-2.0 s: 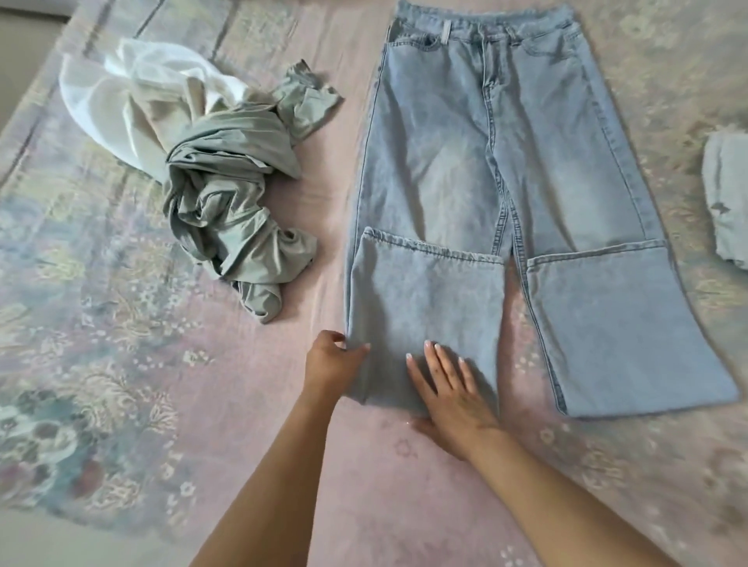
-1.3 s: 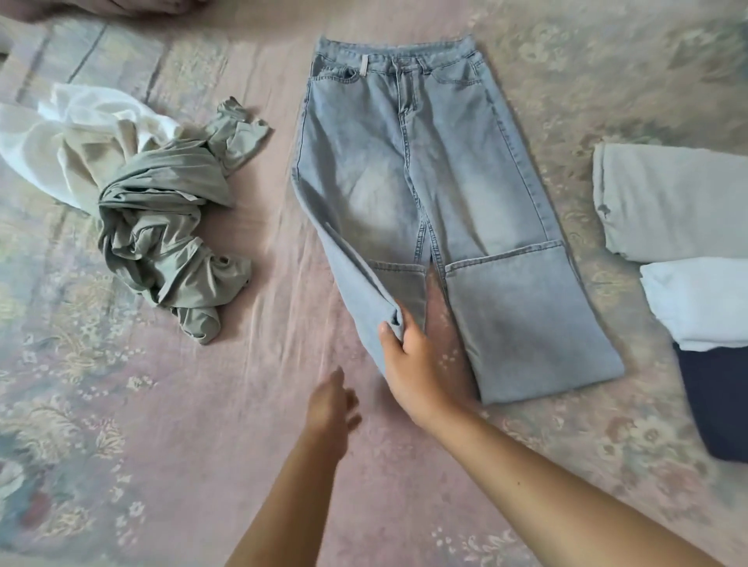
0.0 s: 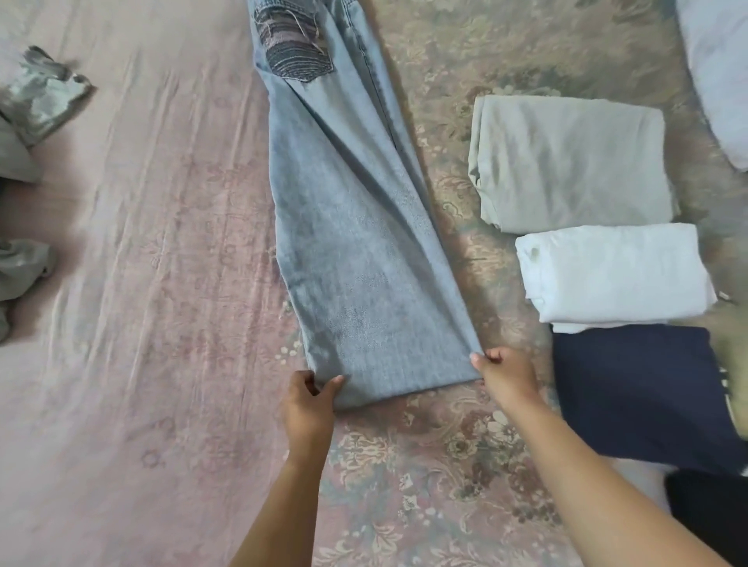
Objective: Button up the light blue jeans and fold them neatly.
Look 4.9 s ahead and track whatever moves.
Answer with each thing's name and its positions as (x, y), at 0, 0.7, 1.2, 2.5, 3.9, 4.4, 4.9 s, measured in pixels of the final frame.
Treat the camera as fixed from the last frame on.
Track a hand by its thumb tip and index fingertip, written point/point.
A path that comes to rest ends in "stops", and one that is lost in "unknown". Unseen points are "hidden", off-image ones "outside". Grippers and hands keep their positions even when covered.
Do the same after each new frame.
light blue jeans: (356, 210) (358, 204) (326, 215) (344, 196) (356, 214) (353, 205) (344, 216)
left hand: (338, 373)/(323, 377) (369, 399)/(361, 359) (263, 398)/(271, 380) (320, 183)/(307, 161) (320, 180)/(309, 161) (335, 179)/(320, 165) (390, 174)/(388, 198)
right hand: (471, 352)/(474, 362) (472, 394)/(440, 349) (398, 409)/(382, 392) (322, 36)/(333, 44) (380, 13)/(381, 32) (367, 71)/(376, 87) (379, 73)/(395, 84)

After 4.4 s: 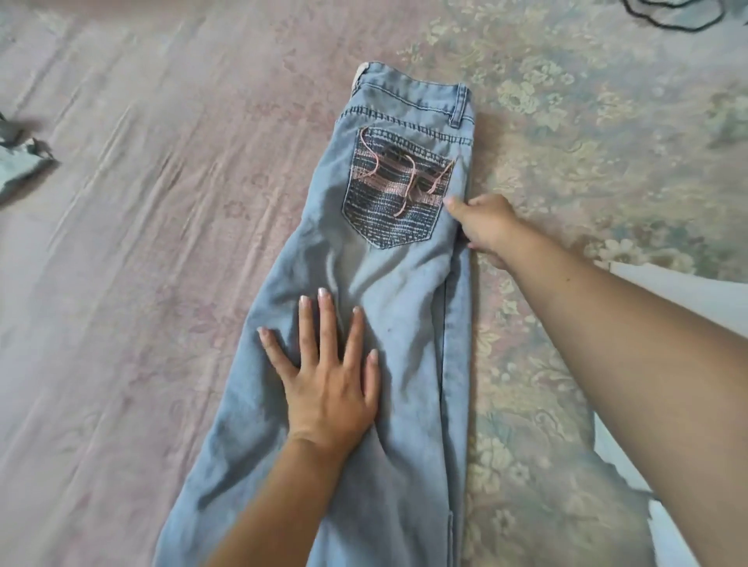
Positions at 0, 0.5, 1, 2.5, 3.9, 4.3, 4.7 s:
light blue jeans: (380, 321) (368, 332) (393, 339) (393, 339) (381, 325) hidden hidden
left hand: (381, 358)/(359, 323) (485, 408)/(463, 415) (341, 346)/(332, 293) outside unknown
right hand: (442, 193)/(448, 211) (458, 199)/(473, 209) (390, 179)/(410, 140) outside unknown

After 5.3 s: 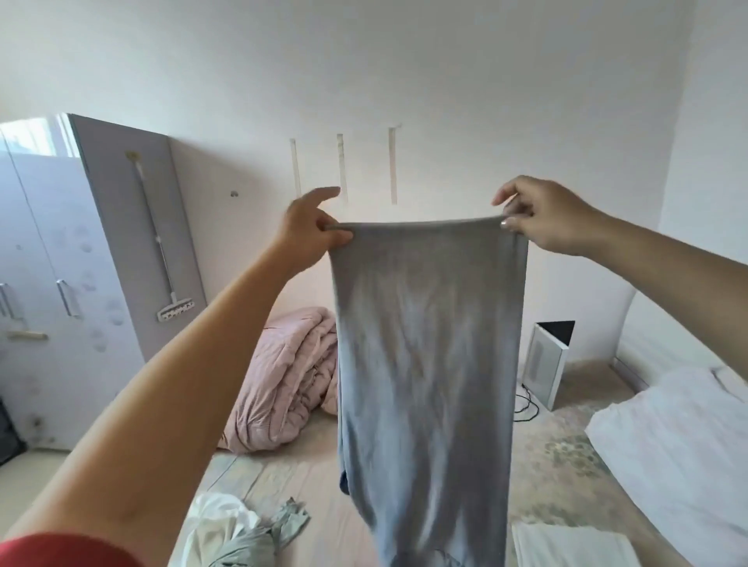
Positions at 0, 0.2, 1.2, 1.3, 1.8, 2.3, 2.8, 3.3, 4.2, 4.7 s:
light blue jeans: (427, 386) (429, 376) (416, 437) (411, 411) (406, 355) outside outside outside outside outside
left hand: (347, 232)/(345, 200) (345, 235)/(343, 228) (352, 314)/(351, 309) (350, 306)/(350, 303) (345, 310)/(344, 303) outside outside outside outside outside
right hand: (503, 214)/(494, 199) (501, 222)/(492, 206) (454, 302)/(457, 302) (445, 296)/(448, 295) (444, 298)/(444, 295) outside outside outside outside outside

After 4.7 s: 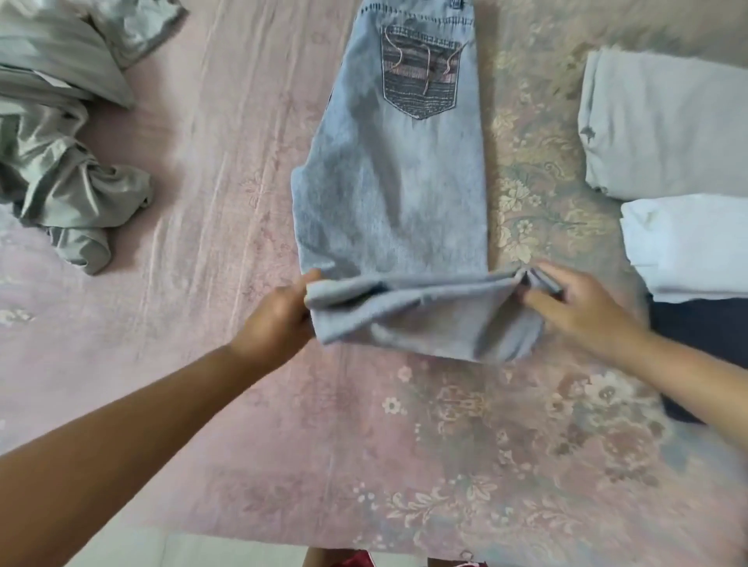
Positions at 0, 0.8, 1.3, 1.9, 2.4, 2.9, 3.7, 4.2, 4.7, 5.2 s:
light blue jeans: (400, 210) (399, 185) (394, 212) (393, 212) (393, 212) (371, 256) (372, 248) (375, 247) (375, 240) (375, 240)
left hand: (342, 295)/(338, 288) (323, 259)/(320, 278) (317, 311)/(314, 330) (388, 325)/(379, 283) (339, 383)/(359, 353) (229, 164)/(287, 190) (276, 231)/(286, 251) (284, 262)/(291, 280) (358, 204)/(346, 168) (369, 227)/(353, 186)
right hand: (514, 272)/(505, 272) (483, 250)/(477, 283) (485, 294)/(473, 317) (414, 327)/(423, 287) (475, 399)/(452, 335) (494, 153)/(457, 191) (463, 221)/(461, 244) (463, 223)/(465, 241) (384, 202)/(395, 162) (384, 235)/(395, 185)

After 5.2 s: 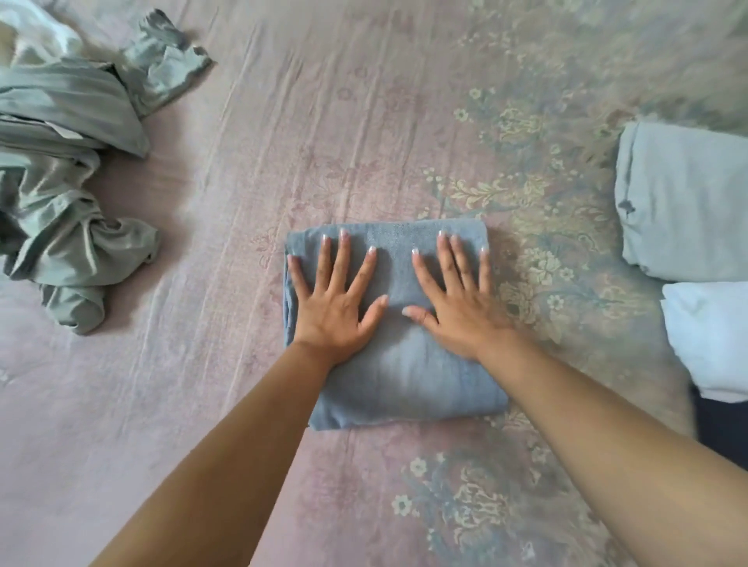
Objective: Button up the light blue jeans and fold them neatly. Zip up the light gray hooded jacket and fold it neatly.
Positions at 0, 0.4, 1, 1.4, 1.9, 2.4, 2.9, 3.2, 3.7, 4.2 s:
light blue jeans: (395, 321) (395, 321) (511, 284) outside (736, 200) (719, 207) stops
light gray hooded jacket: (68, 175) (68, 175) (68, 175) (68, 175) (68, 175) (68, 175) (68, 175) (68, 175) (68, 175) (183, 231)
left hand: (387, 301)/(372, 252) (361, 430)/(379, 363) (415, 317)/(481, 272) outside (672, 288)/(746, 241) (690, 279)/(703, 222) (367, 326)/(355, 295) (147, 389)/(98, 358) (141, 402)/(106, 369) (134, 416)/(102, 387)
right hand: (403, 311)/(417, 254) (429, 437)/(426, 341) (648, 308)/(598, 264) outside outside (710, 242)/(740, 207) (536, 278)/(525, 250) (321, 331)/(307, 293) (86, 291)/(86, 283) (312, 376)/(309, 375)

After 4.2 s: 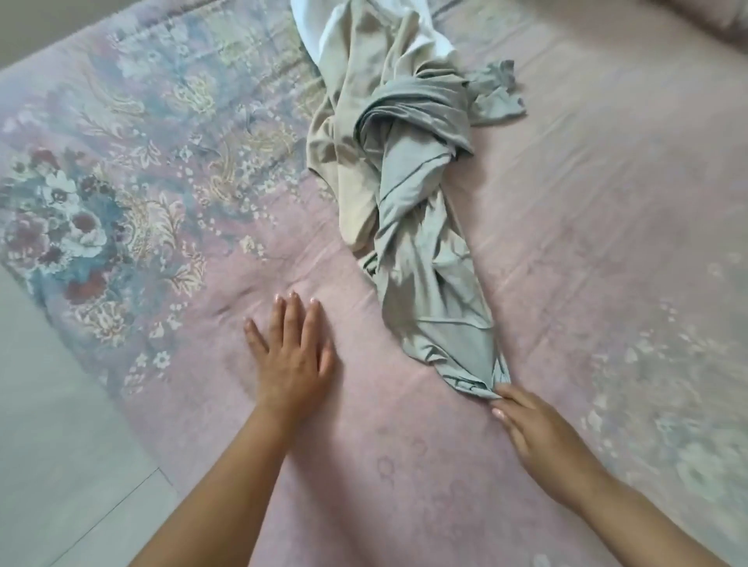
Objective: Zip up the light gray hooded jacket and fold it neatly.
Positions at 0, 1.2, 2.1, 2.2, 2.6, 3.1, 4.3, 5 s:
light gray hooded jacket: (423, 222) (529, 382) (587, 397) (644, 402) outside hidden hidden hidden
left hand: (326, 347)/(312, 306) (509, 536)/(560, 477) (557, 489)/(547, 479) (718, 512)/(661, 476) unknown
right hand: (498, 416)/(488, 412) outside outside outside unknown

